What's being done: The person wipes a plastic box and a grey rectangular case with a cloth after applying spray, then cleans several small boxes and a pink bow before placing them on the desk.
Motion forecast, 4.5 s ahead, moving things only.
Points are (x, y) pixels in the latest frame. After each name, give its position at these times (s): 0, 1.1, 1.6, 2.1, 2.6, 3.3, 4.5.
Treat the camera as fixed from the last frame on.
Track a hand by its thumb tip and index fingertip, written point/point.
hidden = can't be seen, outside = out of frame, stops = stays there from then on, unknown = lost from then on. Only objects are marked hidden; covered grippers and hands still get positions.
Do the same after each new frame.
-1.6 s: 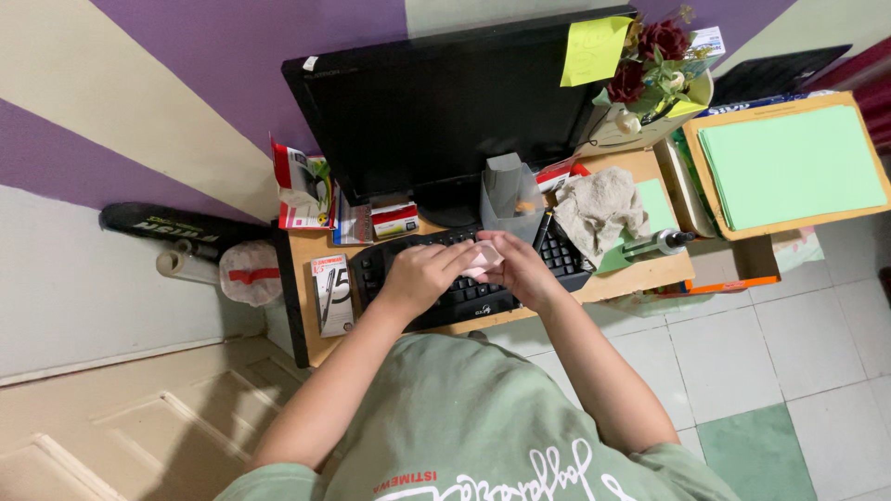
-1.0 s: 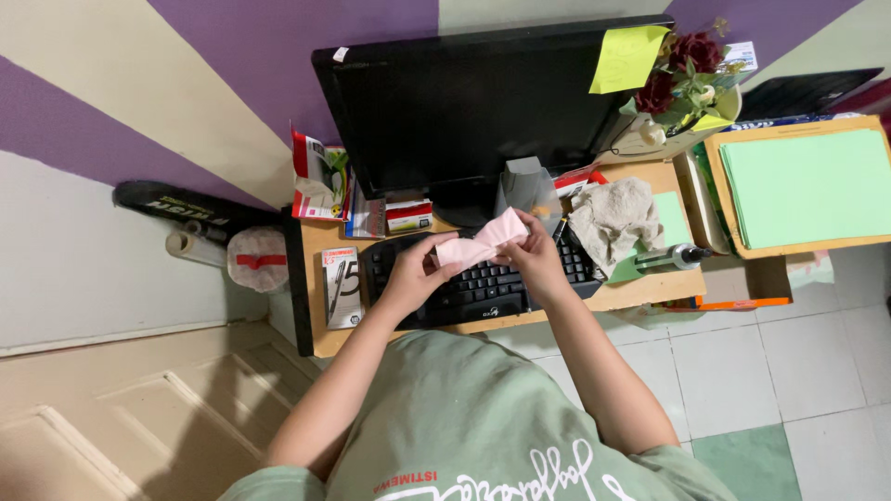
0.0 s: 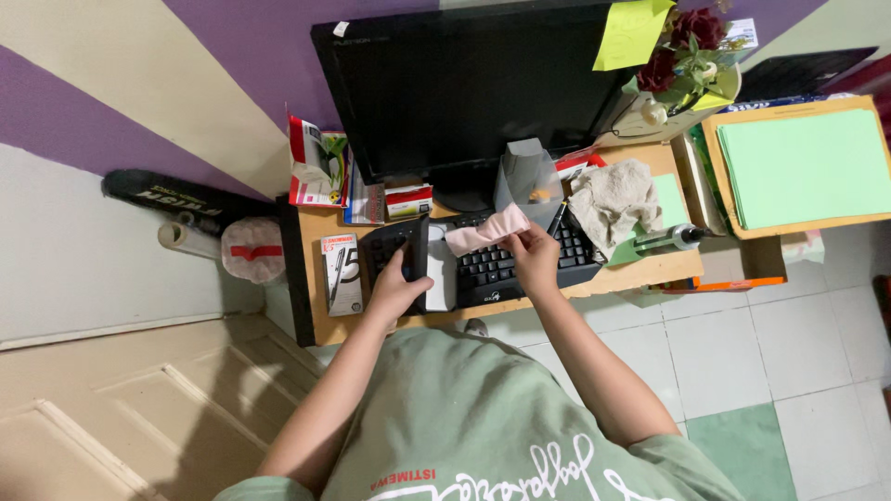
small pink cloth: (487, 231) (456, 243) (458, 249) hidden hidden hidden hidden
black glasses case with gold logo: (432, 264) (437, 247) (442, 245) (470, 248) (504, 260) (525, 270) (581, 264)
off-white cleaning rag: (614, 203) (614, 203) (614, 203) (614, 203) (614, 203) (637, 171) (634, 207)
green spray bottle with black nozzle: (668, 239) (668, 239) (668, 239) (668, 239) (668, 239) (668, 239) (677, 284)
left hand: (428, 281)/(410, 246) (444, 263)/(435, 229) (449, 267)/(432, 230) (489, 285)/(458, 224) (502, 266)/(502, 259) (523, 290)/(519, 258) (578, 263)/(573, 242)
right hand: (510, 234)/(507, 221) (474, 276)/(456, 263) (476, 275)/(468, 259) (490, 258)/(486, 247) (547, 249)/(537, 245) (625, 199)/(639, 179) (675, 264)/(701, 214)

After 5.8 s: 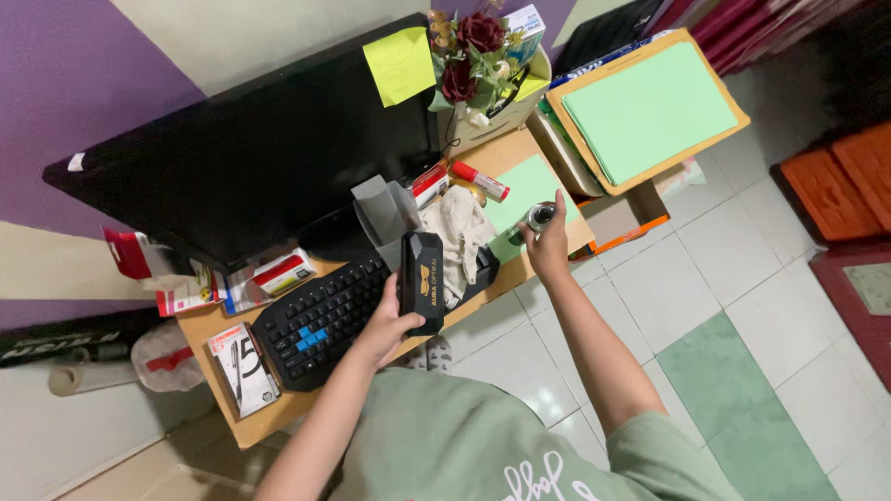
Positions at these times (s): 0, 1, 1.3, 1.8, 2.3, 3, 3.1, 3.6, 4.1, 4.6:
black glasses case with gold logo: (422, 283) (400, 276) (406, 295) (424, 274) (420, 270) (433, 288) (428, 284) (433, 285) (403, 265) (402, 327)
off-white cleaning rag: (458, 234) (447, 251) (417, 269) (457, 242) (457, 256) (481, 240) (469, 252) (462, 231) (443, 283) (432, 275)
left hand: (420, 320)/(409, 263) (402, 309)/(385, 262) (429, 314)/(415, 267) (434, 327)/(412, 257) (424, 307)/(410, 249) (418, 301)/(414, 268) (415, 298)/(408, 265) (421, 294)/(416, 261) (435, 305)/(387, 252) (410, 325)/(395, 283)
right hand: (522, 224)/(563, 189) (475, 269)/(470, 242) (426, 301)/(419, 271) (464, 219)/(455, 177) (460, 261)/(461, 215) (498, 223)/(489, 211) (485, 227)/(486, 210) (475, 225)/(486, 183) (435, 291)/(436, 257) (455, 249)/(445, 233)

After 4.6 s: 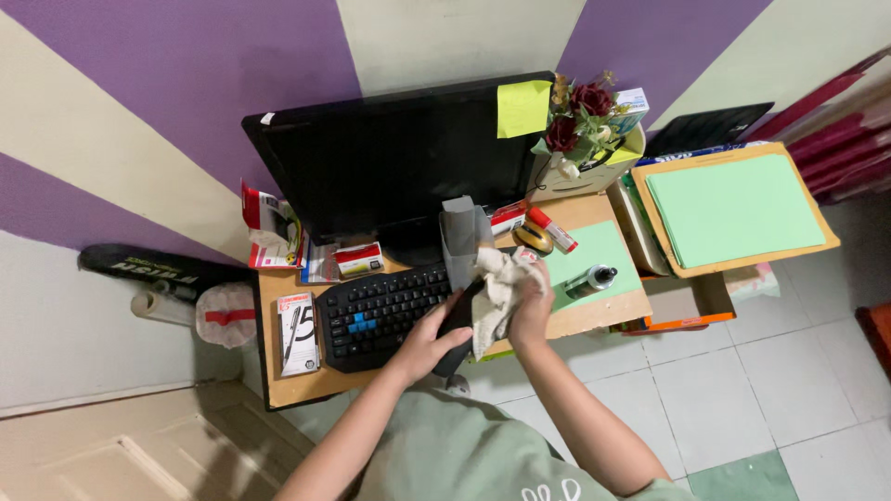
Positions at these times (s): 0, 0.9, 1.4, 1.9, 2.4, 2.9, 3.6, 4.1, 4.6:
black glasses case with gold logo: (458, 328) (452, 304) (443, 295) (409, 258) (451, 242) (437, 249) (417, 248) (446, 284) (447, 243)
off-white cleaning rag: (500, 289) (475, 264) (467, 258) (439, 322) (426, 282) (454, 276) (485, 268) (481, 260) (503, 287)
left hand: (467, 328)/(461, 289) (456, 299)/(462, 280) (435, 282)/(451, 282) (402, 257)/(405, 239) (438, 273)/(441, 243) (436, 277)/(437, 249) (400, 242)/(408, 228) (438, 278)/(440, 248) (434, 237)/(422, 208)
right hand: (526, 274)/(519, 258) (479, 273)/(488, 254) (474, 269)/(483, 249) (454, 298)/(466, 289) (435, 290)/(490, 249) (469, 263)/(485, 236) (513, 246)/(524, 228) (498, 252)/(502, 232) (522, 282)/(529, 267)

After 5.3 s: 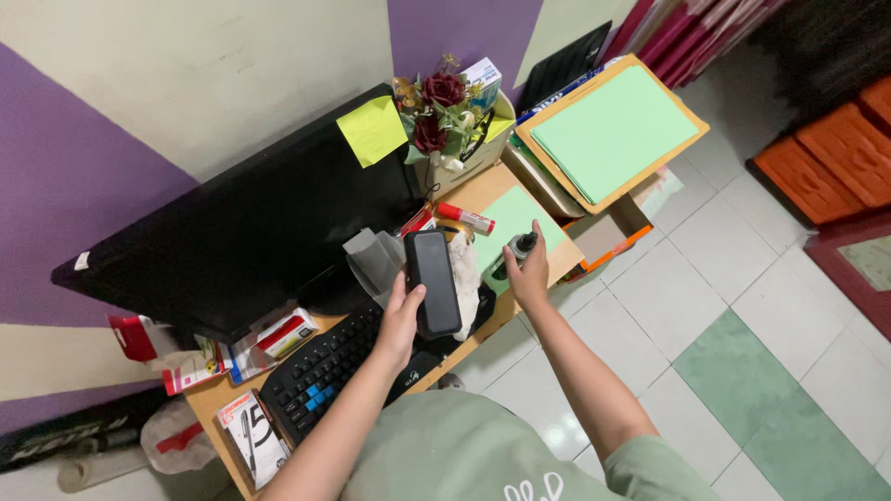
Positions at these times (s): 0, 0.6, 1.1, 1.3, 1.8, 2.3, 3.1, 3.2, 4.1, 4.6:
black glasses case with gold logo: (433, 284) (346, 327) (349, 323) (370, 319) (370, 312) (339, 338) (302, 312) (300, 310) (330, 357) (316, 342)
off-white cleaning rag: (465, 278) (465, 278) (465, 278) (465, 278) (465, 278) (424, 269) (305, 357) (301, 362) (310, 317) (359, 353)
green spray bottle with black nozzle: (514, 255) (376, 328) (457, 271) (488, 254) (490, 267) stops
left hand: (421, 287)/(414, 264) (338, 335)/(314, 311) (342, 334)/(320, 309) (361, 329)/(344, 302) (361, 322)/(342, 299) (323, 345)/(313, 310) (288, 341)/(277, 314) (289, 340)/(276, 313) (319, 356)/(295, 315) (305, 356)/(293, 327)
right hand: (505, 249)/(538, 219) (377, 340)/(365, 300) (452, 268)/(478, 222) (486, 257)/(511, 221) (482, 273)/(507, 255) (454, 277)/(442, 259) (330, 371)/(328, 357) (322, 367)/(318, 352) (338, 331)/(333, 316) (381, 347)/(386, 337)

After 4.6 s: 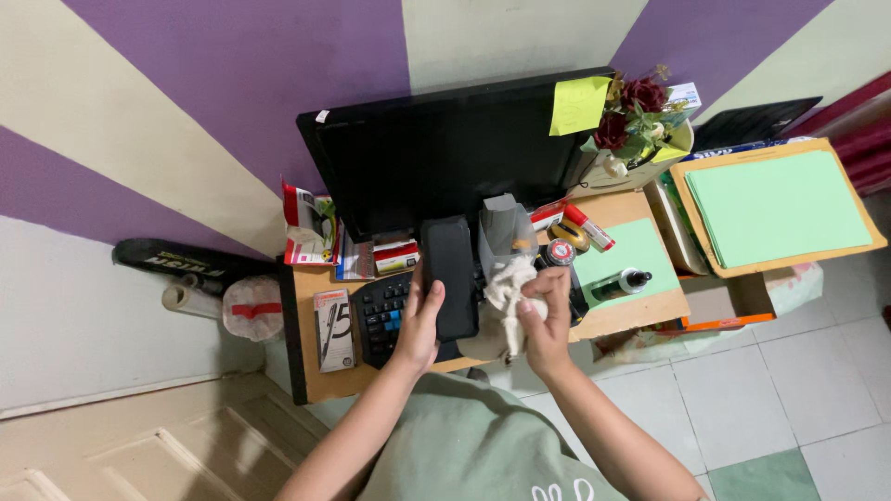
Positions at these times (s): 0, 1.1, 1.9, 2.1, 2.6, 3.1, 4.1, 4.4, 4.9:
black glasses case with gold logo: (450, 277) (456, 252) (464, 258) (472, 284) (460, 286) (469, 297) (462, 277) (458, 278) (461, 265)
off-white cleaning rag: (510, 298) (471, 297) (468, 294) (500, 263) (477, 296) (495, 270) (494, 334) (460, 256) (480, 242)
left hand: (441, 284)/(432, 256) (437, 258)/(436, 236) (442, 285)/(449, 250) (474, 301)/(466, 260) (440, 270)/(435, 260) (456, 277)/(459, 262) (456, 296)/(477, 265) (460, 308)/(475, 287) (454, 273)/(440, 252)
right hand: (516, 305)/(523, 298) (469, 312)/(479, 302) (463, 308)/(474, 299) (517, 249)/(524, 244) (495, 271)/(486, 255) (506, 264)/(510, 245) (494, 250)/(481, 256) (478, 260)/(479, 266) (504, 250)/(487, 223)

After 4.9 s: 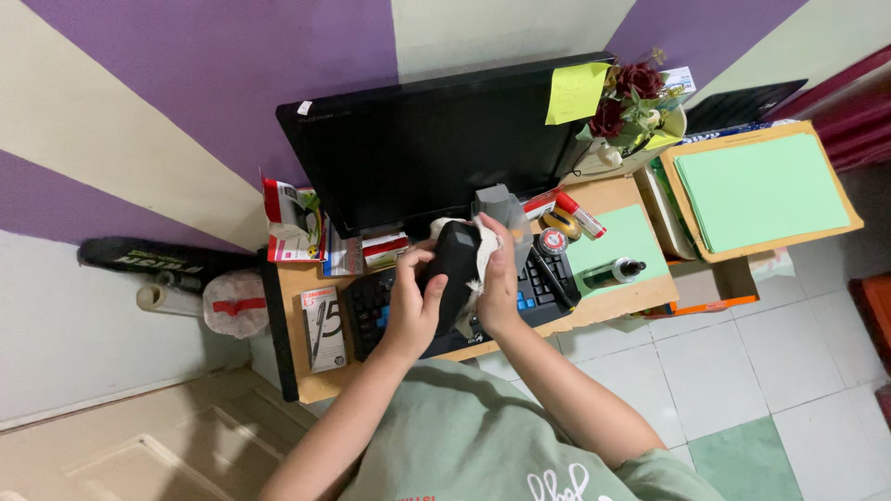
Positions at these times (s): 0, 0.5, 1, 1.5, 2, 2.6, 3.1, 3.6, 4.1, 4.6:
black glasses case with gold logo: (452, 267) (409, 261) (409, 269) (449, 277) (449, 285) (410, 252) (453, 266) (433, 257) (423, 258) (438, 271)
off-white cleaning rag: (482, 259) (449, 301) (450, 302) (476, 260) (482, 291) (439, 315) (483, 293) (464, 317) (458, 269) (471, 306)
left hand: (446, 276)/(430, 254) (381, 264)/(376, 243) (399, 263)/(417, 260) (464, 305)/(460, 280) (457, 310)/(429, 279) (396, 247)/(404, 240) (435, 249)/(457, 255) (424, 247)/(426, 240) (444, 281)/(425, 255) (449, 292)/(436, 256)
right hand: (498, 251)/(478, 222) (444, 294)/(454, 271) (456, 299)/(465, 269) (478, 262)/(491, 249) (467, 245)/(467, 252) (450, 287)/(447, 270) (496, 271)/(488, 277) (469, 284)/(475, 283) (456, 285)/(455, 256) (481, 291)/(477, 265)

